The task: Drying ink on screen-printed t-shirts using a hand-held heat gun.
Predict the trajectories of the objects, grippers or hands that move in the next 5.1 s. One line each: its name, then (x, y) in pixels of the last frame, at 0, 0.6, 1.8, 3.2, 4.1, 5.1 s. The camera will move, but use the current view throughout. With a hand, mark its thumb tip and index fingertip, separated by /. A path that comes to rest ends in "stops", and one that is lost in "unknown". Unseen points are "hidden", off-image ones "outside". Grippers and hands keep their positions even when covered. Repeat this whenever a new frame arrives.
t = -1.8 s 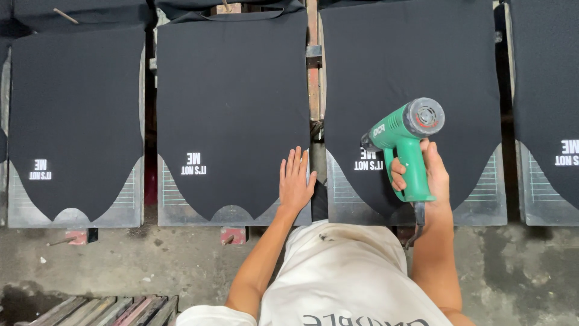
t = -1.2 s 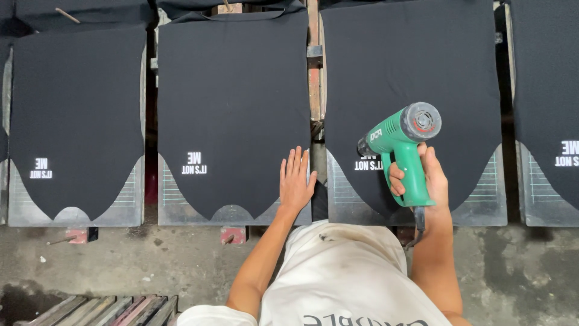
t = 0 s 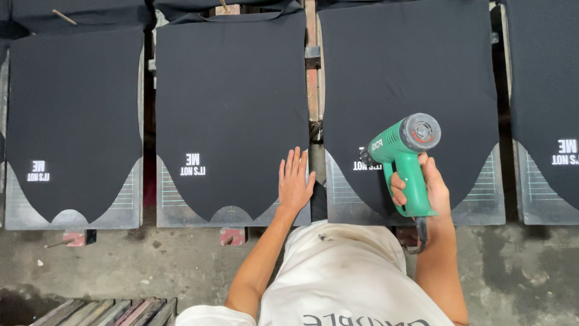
green heat gun: (404, 154) (411, 155) (415, 144) (421, 161) (412, 148) (407, 144)
right hand: (432, 162)/(411, 144) (440, 164)/(416, 148) (446, 152)/(424, 138) (452, 170)/(428, 151) (442, 157)/(421, 137) (440, 151)/(418, 129)

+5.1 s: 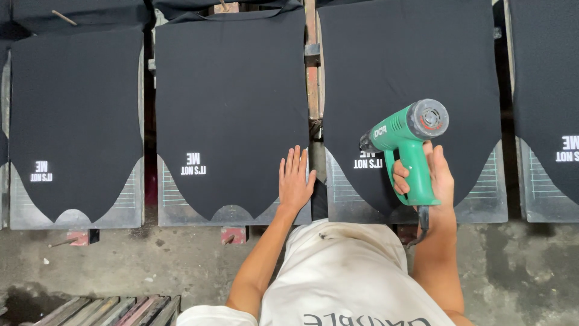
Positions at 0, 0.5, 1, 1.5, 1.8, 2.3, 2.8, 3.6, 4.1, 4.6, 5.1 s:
green heat gun: (408, 142) (415, 150) (416, 156) (406, 158) (406, 156) (407, 151) (411, 144) (422, 162) (421, 167) (410, 167) (402, 167)
right hand: (441, 149)/(419, 127) (445, 160)/(424, 136) (444, 167)/(423, 143) (436, 167)/(414, 147) (434, 166)/(412, 145) (436, 161)/(416, 140) (441, 152)/(421, 132) (451, 171)/(432, 150) (450, 177)/(430, 156) (440, 176)/(420, 155) (431, 177)/(408, 155)

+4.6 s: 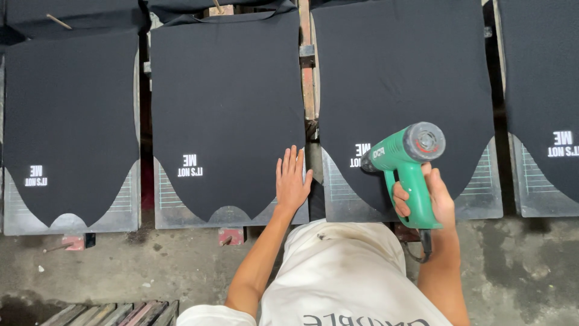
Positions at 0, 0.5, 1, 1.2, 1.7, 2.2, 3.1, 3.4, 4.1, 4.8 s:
green heat gun: (406, 165) (398, 165) (396, 160) (399, 158) (408, 161) (405, 165) (396, 156) (394, 163) (395, 161) (410, 167)
right hand: (436, 174)/(415, 153) (427, 175)/(404, 154) (425, 169)/(404, 148) (429, 166)/(406, 144) (438, 169)/(416, 146) (432, 175)/(411, 154) (424, 165)/(402, 146) (428, 168)/(398, 144) (444, 165)/(399, 142) (452, 172)/(413, 149)

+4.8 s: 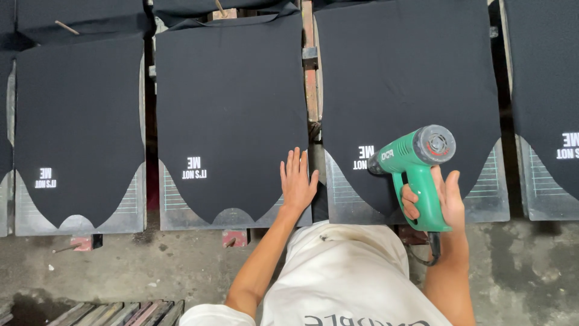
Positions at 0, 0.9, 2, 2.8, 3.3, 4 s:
green heat gun: (415, 167) (430, 167) (431, 171) (419, 157) (408, 152) (405, 146)
left hand: (317, 171)/(305, 153) (354, 192)/(353, 169) (354, 188)/(354, 164) (347, 186)/(346, 164) (331, 179)/(324, 158) (331, 179)/(324, 159)
right hand: (458, 172)/(419, 149) (465, 176)/(437, 151) (467, 180)/(438, 156) (457, 165)/(426, 141) (444, 157)/(413, 136) (436, 150)/(411, 127)

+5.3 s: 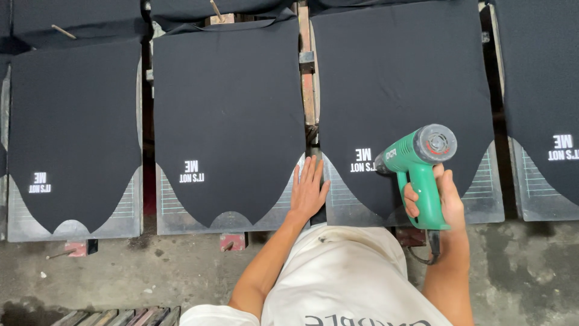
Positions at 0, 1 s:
green heat gun: (418, 166) (396, 169)
right hand: (450, 174)/(423, 151) (416, 174)/(399, 164)

